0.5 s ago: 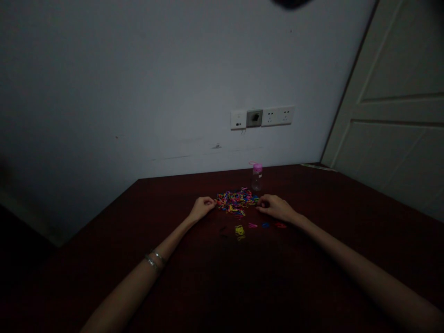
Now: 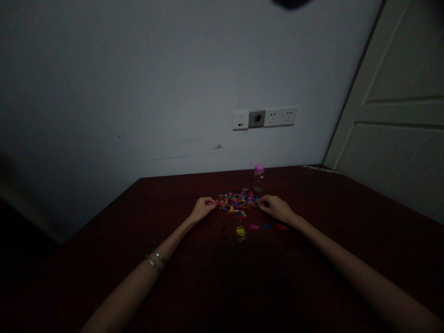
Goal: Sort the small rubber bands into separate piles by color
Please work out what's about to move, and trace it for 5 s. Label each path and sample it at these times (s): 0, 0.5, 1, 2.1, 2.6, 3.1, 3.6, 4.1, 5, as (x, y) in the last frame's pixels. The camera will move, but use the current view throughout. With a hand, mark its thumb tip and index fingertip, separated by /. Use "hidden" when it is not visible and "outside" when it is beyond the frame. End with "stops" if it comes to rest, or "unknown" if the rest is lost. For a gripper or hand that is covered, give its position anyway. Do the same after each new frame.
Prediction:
black rubber band: hidden (259, 203) (224, 231) hidden hidden hidden hidden hidden hidden
black rubber band: hidden hidden hidden hidden hidden hidden hidden (221, 209) (224, 229)
left hand: (217, 204)/(216, 207) (217, 204)/(216, 207) (218, 204)/(217, 207) (219, 211)/(219, 210) (217, 209)/(219, 210) (217, 209)/(218, 210) (217, 209)/(219, 209) (219, 209)/(220, 209) (221, 227)/(222, 229)
right hand: (261, 206)/(260, 207) (261, 205)/(260, 206) (230, 232)/(229, 233) (272, 203)/(269, 203) stops

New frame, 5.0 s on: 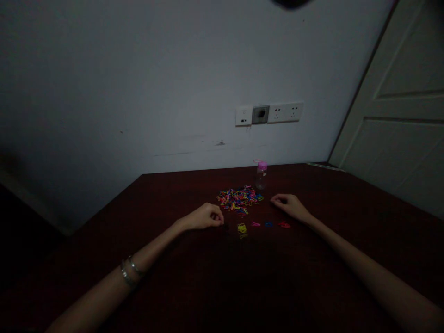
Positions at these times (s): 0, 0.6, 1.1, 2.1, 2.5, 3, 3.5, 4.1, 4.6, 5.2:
black rubber band: hidden hidden hidden hidden (246, 212) (248, 210) (243, 224) hidden hidden hidden
left hand: (222, 223)/(224, 225) (215, 194)/(211, 204) (210, 190)/(209, 199) (211, 191)/(209, 200) (211, 191)/(210, 200) (212, 192)/(210, 200) (212, 192)/(210, 201) (217, 200)/(218, 201) (219, 205)/(222, 204) (218, 203)/(220, 204)
right hand: (274, 202)/(271, 203) (274, 202)/(271, 203) (271, 202)/(268, 203) (250, 214)/(250, 214) (249, 213)/(250, 213) (251, 210)/(250, 212) (250, 225)/(247, 227) (266, 206)/(261, 205) (271, 204)/(268, 204) (271, 204)/(268, 205)

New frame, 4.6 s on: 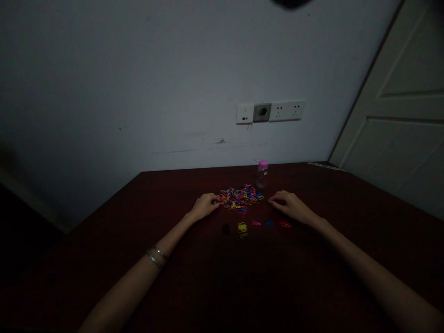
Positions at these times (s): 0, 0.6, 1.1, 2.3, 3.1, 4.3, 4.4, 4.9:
yellow rubber band: hidden (222, 202) (241, 220) hidden hidden hidden hidden hidden
pink rubber band: (244, 213) (244, 213) (244, 213) (245, 213) (254, 215) hidden hidden hidden
left hand: (219, 204)/(222, 202) (218, 202)/(220, 202) (238, 220)/(238, 221) (216, 197)/(216, 199) (216, 199)/(216, 200) (238, 215)/(238, 214) stops
right hand: (272, 203)/(268, 203) (271, 203)/(268, 204) (271, 204)/(268, 204) (249, 212)/(247, 214) (257, 212)/(257, 214) (268, 209)/(266, 211) (268, 209)/(267, 211) (273, 204)/(271, 206)

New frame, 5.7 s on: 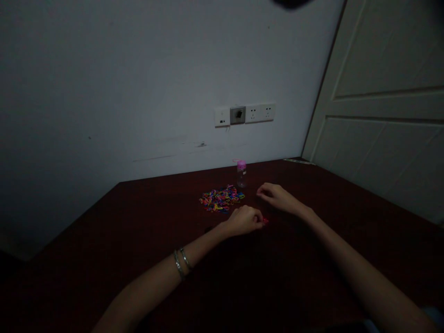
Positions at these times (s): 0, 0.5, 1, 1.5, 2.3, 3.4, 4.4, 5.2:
red rubber band: hidden hidden hidden hidden hidden hidden (208, 205) (254, 221)
left hand: (264, 225)/(262, 224) (212, 182)/(214, 189) (193, 186)/(196, 190) (194, 187)/(197, 191) (194, 189)/(198, 193) (201, 191)/(200, 195) (207, 207)/(208, 208) (250, 224)/(250, 224)
right hand: (260, 195)/(258, 196) (262, 196)/(260, 197) (258, 200)/(254, 199) (248, 197)/(246, 195) (248, 197)/(246, 198) (238, 209)/(236, 211) (242, 203)/(240, 204) (249, 198)/(246, 198)

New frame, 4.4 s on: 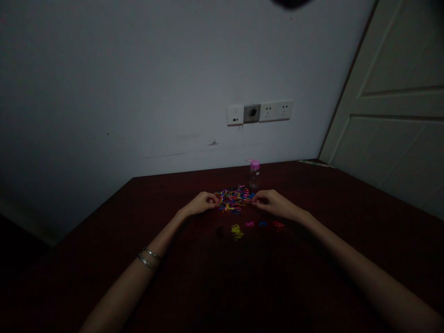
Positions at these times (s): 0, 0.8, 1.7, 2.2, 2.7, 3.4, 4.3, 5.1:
red rubber band: (219, 204) (268, 224) (276, 233) (273, 231) (279, 230) hidden hidden hidden
yellow rubber band: hidden hidden hidden hidden hidden (250, 201) (242, 212) hidden
left hand: (218, 206)/(218, 207) (263, 226)/(263, 227) (225, 184)/(224, 188) (203, 183)/(203, 187) (204, 186)/(205, 190) (205, 188)/(205, 192) (205, 190)/(206, 192) (211, 193)/(213, 196)
right hand: (255, 204)/(253, 205) (262, 199)/(258, 200) (275, 220)/(270, 222) (282, 234)/(276, 235) (277, 224)/(274, 223) (253, 203)/(254, 203) (247, 212)/(248, 214) (245, 217)/(246, 219)

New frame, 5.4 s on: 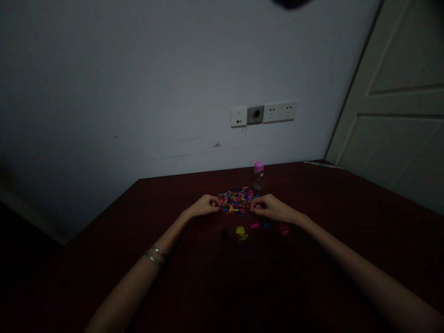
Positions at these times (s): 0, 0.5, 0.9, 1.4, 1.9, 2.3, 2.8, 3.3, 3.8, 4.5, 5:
red rubber band: hidden hidden hidden (224, 203) (247, 207) (280, 224) hidden hidden hidden hidden hidden
yellow rubber band: hidden hidden hidden hidden hidden hidden hidden hidden (259, 198) (240, 222) hidden
left hand: (220, 209)/(221, 209) (222, 210)/(222, 209) (222, 210)/(220, 210) (222, 205)/(220, 207) (243, 207)/(245, 208) (277, 223)/(276, 221) (233, 187)/(231, 192) (215, 190)/(214, 194) (216, 191)/(215, 196) stops
right hand: (254, 211)/(254, 215) (256, 208)/(255, 211) (258, 207)/(256, 209) (257, 203)/(257, 207) (262, 200)/(260, 203) (266, 198)/(265, 201) (266, 201)/(263, 200) (262, 200)/(260, 200) (262, 200)/(262, 201) (248, 221)/(246, 222) (248, 216)/(246, 217)

